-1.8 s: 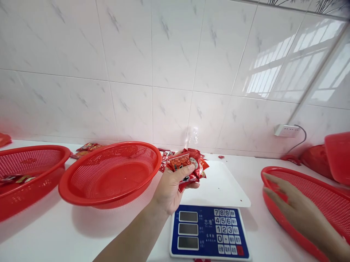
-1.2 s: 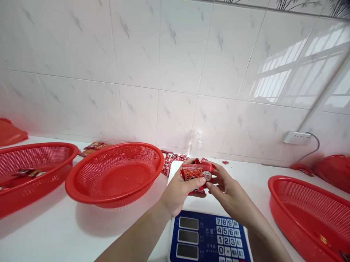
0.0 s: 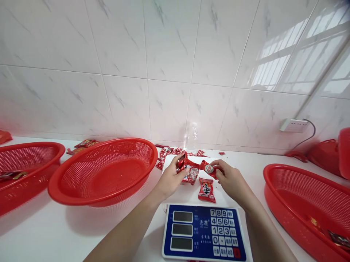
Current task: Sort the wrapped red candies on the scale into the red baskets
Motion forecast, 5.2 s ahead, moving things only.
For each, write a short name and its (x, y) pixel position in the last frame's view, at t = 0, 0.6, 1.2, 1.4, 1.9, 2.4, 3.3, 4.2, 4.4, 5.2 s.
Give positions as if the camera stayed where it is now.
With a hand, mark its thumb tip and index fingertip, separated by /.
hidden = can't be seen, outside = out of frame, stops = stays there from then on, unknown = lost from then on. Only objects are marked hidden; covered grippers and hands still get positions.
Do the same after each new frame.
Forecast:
red candy packet with black lettering: (207, 190) (207, 190) (207, 190) (207, 190) (209, 187) (205, 180) (203, 179) (205, 187) (204, 187) (206, 180)
dark red wrapped candy: (181, 162) (177, 161) (189, 179) (189, 193) (189, 190) (191, 187) hidden hidden hidden (204, 195)
left hand: (191, 168)/(186, 155) (184, 162)/(184, 154) (196, 183)/(199, 181) (195, 190)/(198, 178) (190, 194)/(190, 184) (188, 190)/(191, 190) (201, 180)/(203, 180) (206, 194)/(207, 190) (206, 194)/(207, 194) (189, 194)/(192, 180)
right hand: (218, 170)/(210, 168) (218, 168)/(211, 168) (218, 168)/(210, 167) (216, 169)/(210, 162) (207, 190)/(202, 175) (204, 182)/(198, 176) (198, 188)/(201, 189) (204, 202)/(208, 208) (202, 203)/(211, 209) (210, 178)/(206, 177)

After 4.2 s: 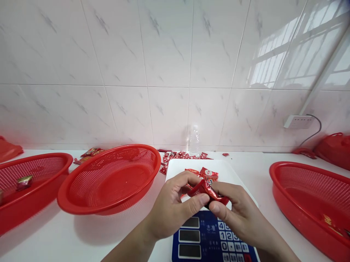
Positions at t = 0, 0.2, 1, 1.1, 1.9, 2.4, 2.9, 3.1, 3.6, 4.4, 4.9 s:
large red cartoon-printed candy packet: hidden hidden (198, 183) (197, 182) (197, 181) (199, 181) (199, 181) (199, 181) (198, 182) (203, 185) (205, 186)
red candy packet with black lettering: (208, 191) (208, 191) (211, 183) (211, 184) (212, 174) (205, 181) (196, 188) (194, 184) (186, 171) (188, 178) (180, 166)
left hand: (209, 197)/(210, 193) (209, 197)/(211, 198) (194, 198)/(197, 184) (190, 197)/(195, 186) (197, 189)/(198, 178) (195, 181)/(198, 177) (193, 184)/(196, 183) (192, 181)/(192, 182) (188, 172)/(188, 170) (190, 180)/(191, 175) (181, 168)/(182, 158)
right hand: (208, 206)/(212, 212) (206, 207)/(216, 213) (214, 181)/(210, 180) (215, 186)/(210, 179) (215, 180)/(212, 178) (214, 175)/(207, 167) (215, 179)/(211, 180) (214, 178)/(206, 174) (202, 184)/(198, 175) (216, 182)/(207, 184) (210, 187)/(202, 181)

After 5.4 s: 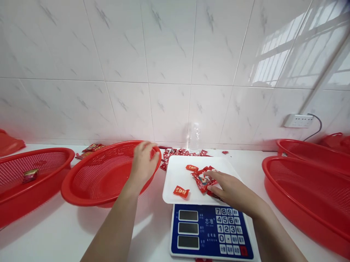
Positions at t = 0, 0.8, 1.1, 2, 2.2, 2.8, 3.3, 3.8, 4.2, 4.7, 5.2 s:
red candy packet with black lettering: (165, 160) (140, 159) stops
dark red wrapped candy: hidden (215, 194) (210, 181) hidden hidden hidden (218, 177) (207, 174) (177, 156) (108, 177) (108, 177)
small orange-red wrapped candy: (181, 191) (189, 177) (192, 176) (209, 191) (210, 195) (210, 189) (191, 163) (194, 177) (158, 162) (135, 152) (127, 156)
left hand: (158, 154)/(160, 148) (192, 181)/(190, 175) (199, 183)/(195, 175) (212, 198)/(197, 206) (215, 206)/(198, 212) (212, 194)/(200, 205) (188, 164)/(191, 164) (203, 177)/(212, 178) (170, 151)/(177, 153) (132, 149)/(136, 149) (137, 149)/(140, 145)
right hand: (211, 186)/(203, 176) (216, 196)/(206, 189) (209, 177)/(201, 181) (216, 194)/(215, 204) (216, 197)/(216, 208) (212, 192)/(210, 202) (211, 188)/(206, 174) (208, 184)/(204, 165) (207, 178)/(203, 159) (203, 192)/(196, 175) (201, 192)/(197, 183)

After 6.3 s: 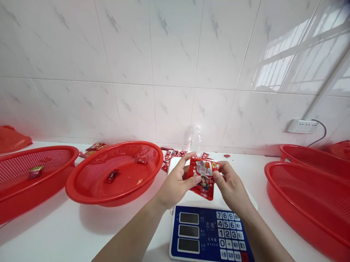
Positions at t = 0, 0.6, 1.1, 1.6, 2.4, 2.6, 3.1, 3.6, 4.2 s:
large red cartoon-printed candy packet: (202, 178) (207, 188) (209, 200) (213, 205) (215, 195) (214, 195) (213, 183) (207, 183) (208, 169)
left hand: (202, 176)/(197, 155) (204, 178)/(213, 181) (212, 192)/(202, 203) (215, 196)/(207, 202) (206, 185)/(199, 196) (204, 182)/(198, 191) (205, 177)/(211, 170) (189, 166)/(183, 184) (193, 166)/(197, 161)
right hand: (213, 172)/(212, 172) (215, 176)/(212, 187) (214, 179)/(210, 184) (219, 183)/(220, 185) (227, 177)/(231, 184) (227, 174)/(230, 181) (231, 168)/(233, 174) (218, 180)/(223, 197) (223, 171)/(219, 187)

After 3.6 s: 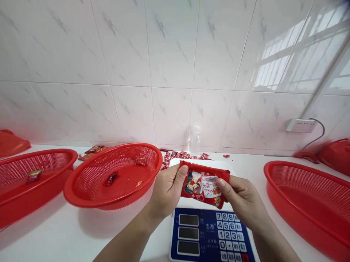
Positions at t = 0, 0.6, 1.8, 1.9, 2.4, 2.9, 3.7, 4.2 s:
large red cartoon-printed candy packet: (203, 184) (206, 171) (195, 168) (196, 169) (209, 185) stops
left hand: (186, 167)/(181, 186) (190, 168)/(195, 163) (194, 171)/(195, 162) (195, 171)/(196, 164) (206, 185)/(206, 170) (202, 181)/(198, 167) (204, 183)/(203, 180) (203, 182)/(201, 181)
right hand: (216, 181)/(221, 198) (221, 172)/(218, 188) (211, 177)/(207, 179) (211, 176)/(207, 178) (209, 178)/(205, 173) (209, 177)/(206, 177) (210, 179)/(207, 179) (211, 181)/(209, 177)

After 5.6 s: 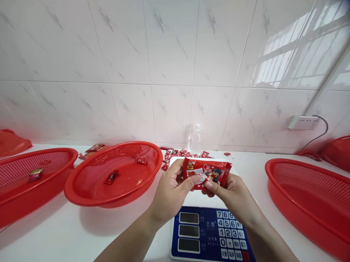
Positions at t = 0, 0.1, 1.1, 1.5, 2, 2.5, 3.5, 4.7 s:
large red cartoon-printed candy packet: (206, 174) (207, 174) (210, 175) (205, 173) (194, 170) (184, 165) (191, 171) (169, 156)
small red candy with round white label: hidden hidden hidden hidden (218, 174) (215, 173) hidden (179, 163)
left hand: (200, 175)/(199, 168) (201, 176)/(200, 169) (195, 176)/(196, 170) (192, 173)/(189, 169) (191, 171)/(200, 174) (183, 158)/(183, 150) (196, 167)/(196, 154) (177, 154)/(176, 147)
right hand: (205, 181)/(203, 184) (206, 179)/(205, 182) (206, 179)/(205, 181) (204, 180)/(204, 188) (199, 181)/(198, 193) (217, 178)/(213, 172) (196, 181)/(197, 180) (203, 176)/(202, 164)

